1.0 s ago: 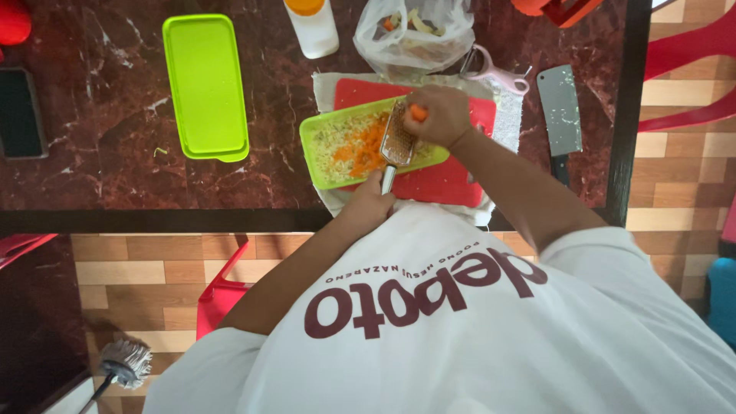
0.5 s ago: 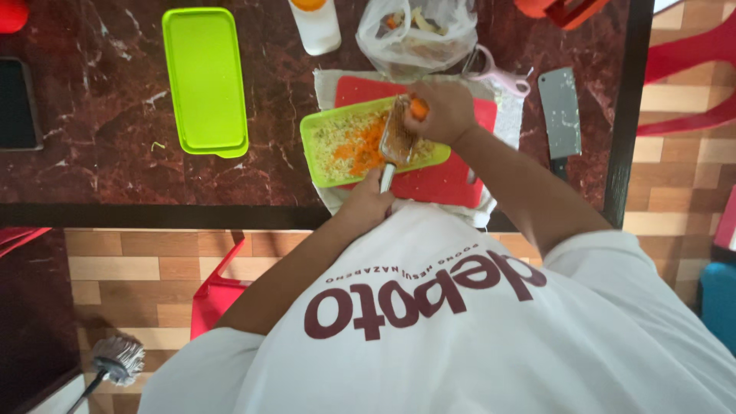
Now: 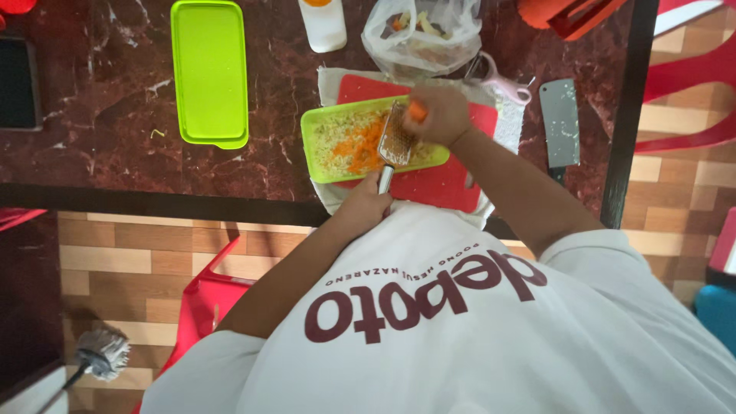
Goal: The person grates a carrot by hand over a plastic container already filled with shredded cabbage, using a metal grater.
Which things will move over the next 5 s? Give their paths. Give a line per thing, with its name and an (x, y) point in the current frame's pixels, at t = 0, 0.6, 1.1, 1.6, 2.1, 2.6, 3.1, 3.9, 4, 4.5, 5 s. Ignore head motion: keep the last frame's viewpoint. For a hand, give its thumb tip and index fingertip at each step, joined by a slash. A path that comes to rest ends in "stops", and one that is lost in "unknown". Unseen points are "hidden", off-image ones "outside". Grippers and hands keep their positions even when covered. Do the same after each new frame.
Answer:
metal hand grater: (394, 144) (386, 134) (386, 138) (391, 143) (390, 141) (384, 144) (387, 141) (368, 133) (353, 130) (345, 135) (342, 139)
orange carrot piece: (416, 112) (404, 134) (402, 119) (406, 112) (409, 104) (392, 125) (404, 103) (427, 105) (431, 110) (438, 123) (427, 116)
left hand: (387, 197)/(386, 177) (387, 187)/(385, 170) (390, 194)/(388, 182) (391, 199)/(389, 182) (390, 197)/(389, 181) (389, 196)/(386, 187) (388, 197)/(387, 188) (361, 184)/(363, 171) (347, 184)/(352, 181) (340, 183)/(343, 191) (343, 181)/(342, 195)
right hand: (404, 114)/(412, 103) (395, 147)/(402, 128) (392, 122)/(395, 109) (391, 111)/(400, 101) (395, 107)/(402, 94) (381, 130)/(384, 118) (390, 106)/(398, 96) (418, 91)/(425, 90) (424, 100)/(429, 98) (436, 115)/(436, 109) (435, 105)/(430, 103)

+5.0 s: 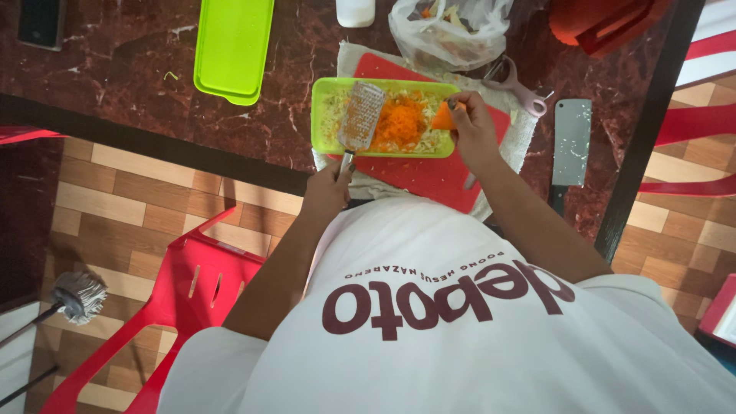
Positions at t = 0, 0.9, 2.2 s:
metal hand grater: (358, 125) (351, 112) (403, 109)
orange carrot piece: (446, 116) (450, 115) (460, 107)
left hand: (352, 169)/(348, 183) (331, 146)/(339, 158) (385, 151)/(388, 150)
right hand: (456, 106)/(451, 103) (466, 109)/(457, 100) (464, 115)/(467, 90)

